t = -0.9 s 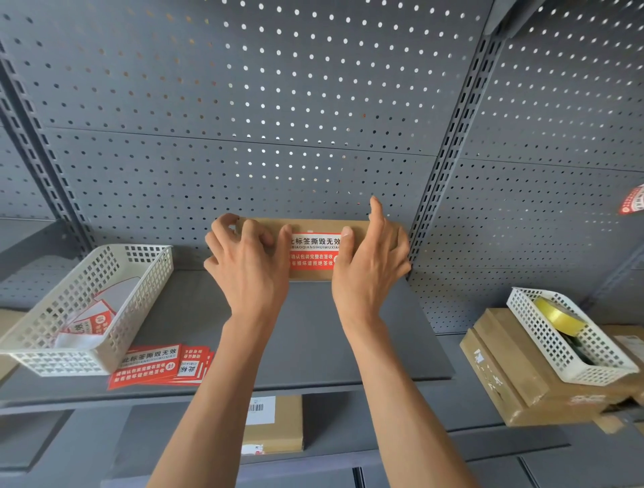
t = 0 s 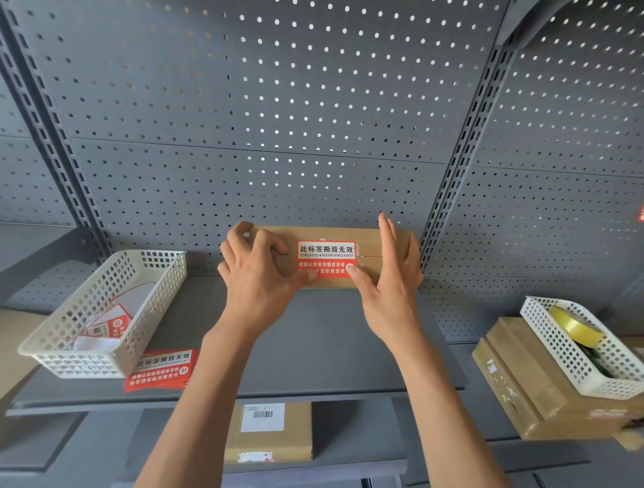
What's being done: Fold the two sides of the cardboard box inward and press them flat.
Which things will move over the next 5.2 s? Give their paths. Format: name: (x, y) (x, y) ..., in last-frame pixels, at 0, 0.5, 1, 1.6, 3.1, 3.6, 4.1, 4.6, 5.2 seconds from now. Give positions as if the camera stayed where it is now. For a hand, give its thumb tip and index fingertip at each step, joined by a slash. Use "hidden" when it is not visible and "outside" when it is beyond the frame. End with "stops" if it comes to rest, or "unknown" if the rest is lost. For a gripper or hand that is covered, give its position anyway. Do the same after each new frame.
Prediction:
left hand: (316, 272)/(283, 250) (335, 274)/(282, 252) (313, 269)/(284, 251) (309, 256)/(287, 254) (298, 233)/(282, 254) (298, 256)/(282, 245) (314, 284)/(287, 247) (311, 276)/(284, 248) (321, 262)/(284, 250)
right hand: (352, 264)/(384, 216) (332, 266)/(383, 215) (350, 265)/(386, 215) (352, 252)/(388, 219) (360, 235)/(392, 213) (355, 251)/(382, 221) (351, 274)/(380, 234) (345, 273)/(393, 229) (340, 257)/(396, 224)

